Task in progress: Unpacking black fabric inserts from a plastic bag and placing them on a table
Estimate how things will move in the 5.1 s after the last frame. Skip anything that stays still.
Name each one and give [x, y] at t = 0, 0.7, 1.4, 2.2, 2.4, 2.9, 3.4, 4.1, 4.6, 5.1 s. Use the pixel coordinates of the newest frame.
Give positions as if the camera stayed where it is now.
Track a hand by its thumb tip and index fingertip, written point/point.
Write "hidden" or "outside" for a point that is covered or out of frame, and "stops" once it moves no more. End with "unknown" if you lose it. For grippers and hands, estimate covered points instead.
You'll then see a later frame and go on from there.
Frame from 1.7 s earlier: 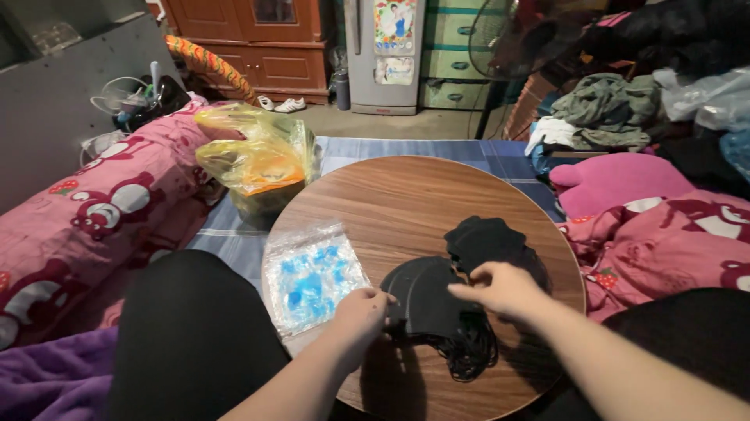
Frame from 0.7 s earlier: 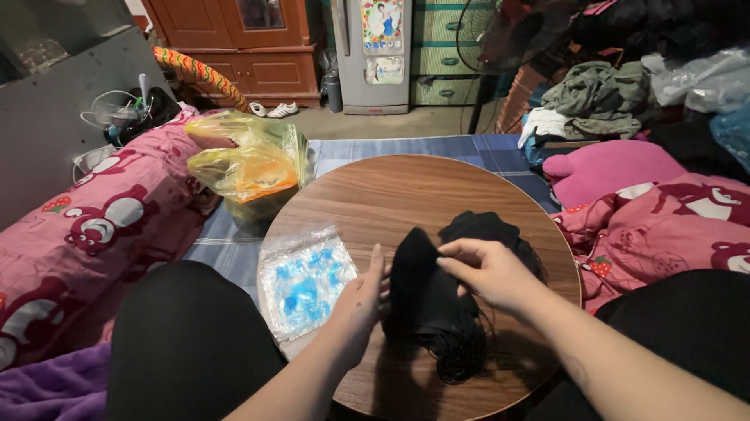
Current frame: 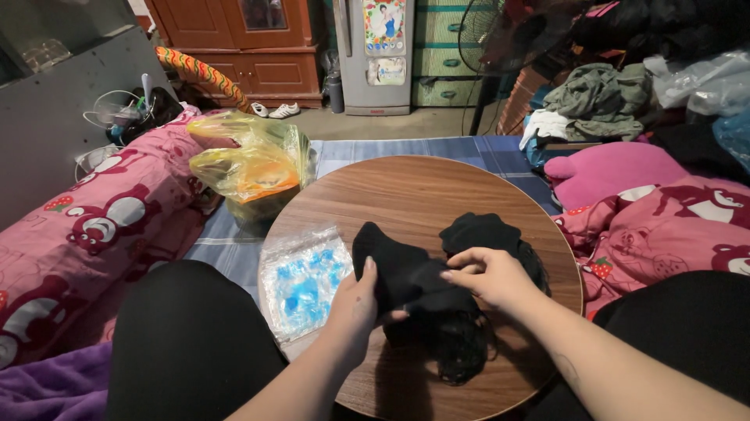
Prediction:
stack of black fabric masks: [394, 269] [383, 270] [375, 269] [407, 288] [414, 284] [412, 286] [374, 252] [373, 259] [374, 264] [395, 281]
black fabric mask: hidden [436, 293] [438, 289] [414, 278] [415, 281] hidden hidden hidden hidden hidden
black fabric mask: hidden hidden hidden hidden hidden hidden hidden [429, 293] [437, 268] [436, 213]
left hand: [370, 256]/[388, 268] [368, 257]/[389, 273] [356, 257]/[372, 270] [371, 245]/[420, 256] [407, 260]/[431, 271] [408, 267]/[425, 272] [357, 244]/[370, 248] [354, 251]/[372, 259] [352, 253]/[368, 259] [375, 261]/[391, 264]
right hand: [442, 277]/[449, 270] [453, 293]/[461, 285] [455, 280]/[466, 275] [431, 265]/[422, 247] [429, 270]/[419, 248] [427, 274]/[421, 256] [428, 280]/[447, 288] [442, 302]/[457, 297] [460, 256]/[463, 254] [472, 216]/[478, 209]

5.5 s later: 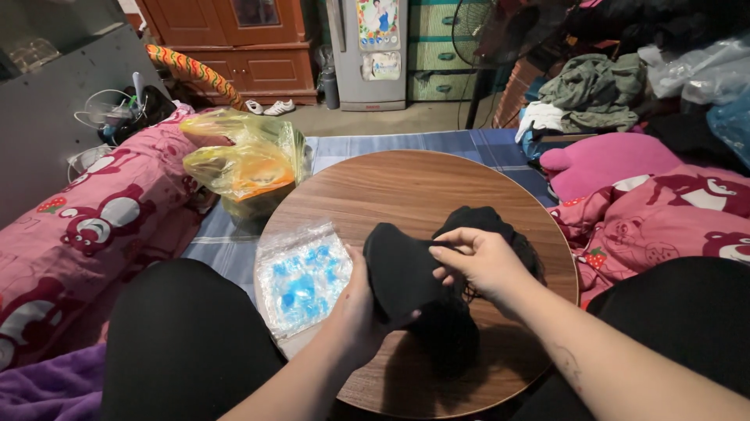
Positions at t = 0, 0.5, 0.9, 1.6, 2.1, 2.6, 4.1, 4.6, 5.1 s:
stack of black fabric masks: [396, 284] [401, 277] [411, 285] [416, 294] [390, 269] [390, 278] [397, 282] [404, 277] [410, 287]
black fabric mask: hidden hidden hidden hidden hidden [478, 240] [401, 273] [404, 275] hidden
left hand: [351, 244]/[410, 254] [389, 256]/[407, 262] [418, 270]/[430, 277] [412, 274]/[420, 300] [367, 255]/[386, 279] [370, 263]/[388, 280] [344, 242]/[411, 256] [391, 255]/[415, 268] [410, 270]/[419, 290]
right hand: [432, 251]/[433, 247] [429, 254]/[430, 252] [421, 263]/[413, 246] [414, 274]/[405, 235] [440, 259]/[451, 255] [490, 263]/[518, 248] [427, 256]/[438, 254] [428, 254]/[434, 251] [414, 265]/[409, 241]

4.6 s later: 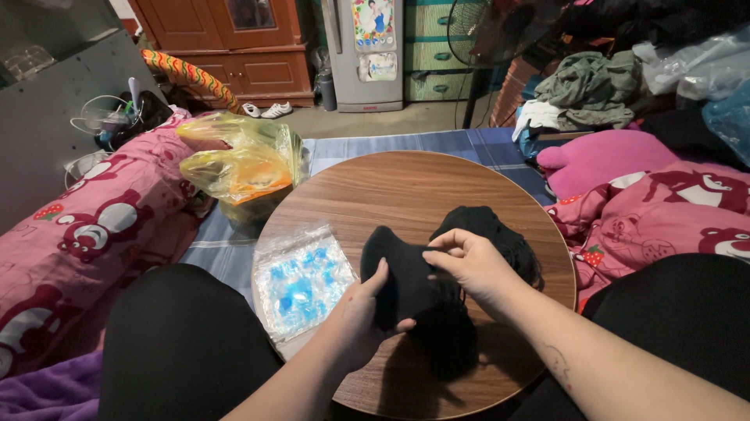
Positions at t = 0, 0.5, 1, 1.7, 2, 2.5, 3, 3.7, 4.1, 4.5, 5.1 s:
stack of black fabric masks: [401, 278] [406, 289] [413, 303] [383, 270] [384, 272] [387, 276] [396, 281] [404, 281] [405, 280] [408, 289] [415, 303]
black fabric mask: hidden hidden hidden hidden [474, 240] [466, 245] [451, 226] [407, 275] [406, 279] hidden hidden
left hand: [387, 257]/[412, 270] [406, 272]/[416, 291] [404, 269]/[413, 307] [350, 246]/[386, 276] [349, 248]/[385, 265] [356, 252]/[384, 269] [362, 255]/[401, 283] [378, 247]/[418, 268] [395, 263]/[409, 271] [409, 271]/[416, 284] [412, 283]/[411, 313]
right hand: [425, 255]/[430, 252] [411, 266]/[405, 243] [405, 274]/[393, 257] [450, 242]/[455, 234] [481, 261]/[499, 251] [484, 269]/[493, 262] [475, 213]/[492, 218] [430, 261]/[439, 253] [429, 265]/[431, 241] [417, 268]/[407, 251] [405, 282]/[389, 258]

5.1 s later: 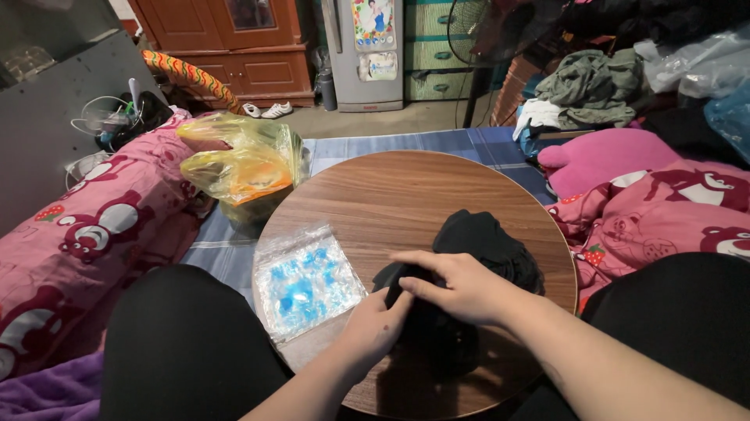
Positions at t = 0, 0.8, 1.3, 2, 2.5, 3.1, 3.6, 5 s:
stack of black fabric masks: [416, 304] [381, 271] [392, 277] [393, 281] [391, 280] [400, 287] [409, 283] [389, 273]
pile of black fabric masks: [484, 246] [483, 244] [497, 274] stops
black fabric mask: hidden hidden hidden [477, 259] [454, 231] [404, 275] [408, 281] hidden
left hand: [412, 283]/[412, 313] [356, 252]/[378, 276] [371, 256]/[391, 284] [374, 258]/[394, 283] [372, 256]/[396, 283] [346, 247]/[415, 262] [399, 265]/[412, 278] [374, 257]/[391, 278]
right hand: [405, 283]/[389, 258] [461, 300]/[471, 267] [496, 270]/[512, 259] [496, 258]/[509, 252] [472, 214]/[476, 206] [416, 257]/[416, 249] [418, 245]/[423, 233] [474, 264]/[506, 244]

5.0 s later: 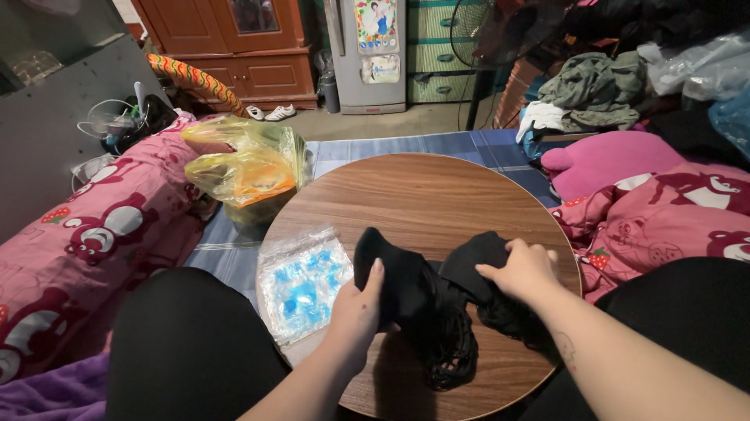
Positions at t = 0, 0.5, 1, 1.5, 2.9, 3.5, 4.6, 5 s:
stack of black fabric masks: [393, 276] [397, 282] [395, 281] [392, 283] [418, 299] [409, 280] [395, 281] [394, 280]
black fabric mask: [475, 263] [472, 264] [482, 242] [421, 259] hidden hidden hidden hidden
black fabric mask: hidden hidden hidden hidden hidden hidden [473, 258] [480, 242]
left hand: [378, 260]/[394, 281] [383, 263]/[398, 287] [382, 261]/[396, 287] [367, 252]/[418, 270] [425, 290]/[430, 301] [394, 258]/[411, 277] [378, 256]/[398, 292] [376, 256]/[398, 286]
right hand: [478, 267]/[509, 247] [482, 268]/[505, 259] [500, 234]/[511, 236] [441, 242]/[436, 235] [404, 275]/[408, 217] [415, 290]/[420, 224] [492, 265]/[506, 258] [508, 240]/[507, 235]

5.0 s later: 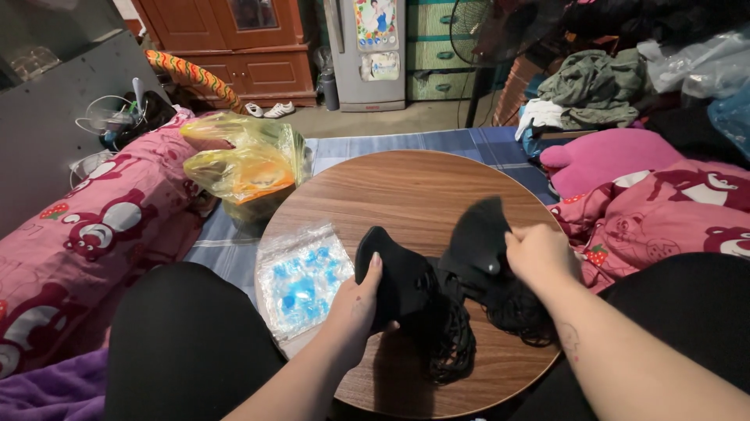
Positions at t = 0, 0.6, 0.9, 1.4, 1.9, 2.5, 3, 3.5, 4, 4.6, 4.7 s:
black fabric mask: [479, 239] [440, 200] [415, 247] [404, 275] hidden hidden hidden hidden hidden hidden hidden
black fabric mask: hidden hidden hidden hidden hidden hidden [474, 259] [471, 238] [409, 252] [407, 277] [407, 277]
left hand: [376, 252]/[397, 282] [376, 253]/[404, 274] [376, 252]/[406, 272] [383, 244]/[421, 269] [408, 260]/[418, 279] [387, 254]/[398, 270] [390, 260]/[402, 279] [394, 265]/[403, 283] [355, 244]/[412, 259] [396, 257]/[418, 280] [396, 258]/[418, 281]
right hand: [508, 236]/[506, 232] [472, 202]/[473, 186] [446, 232]/[443, 217] [424, 258]/[414, 249] [413, 265]/[402, 244] [450, 282]/[443, 263] [482, 264]/[512, 249] [481, 229]/[485, 230] [435, 236]/[431, 220] [420, 252]/[418, 244] [422, 246]/[421, 231]

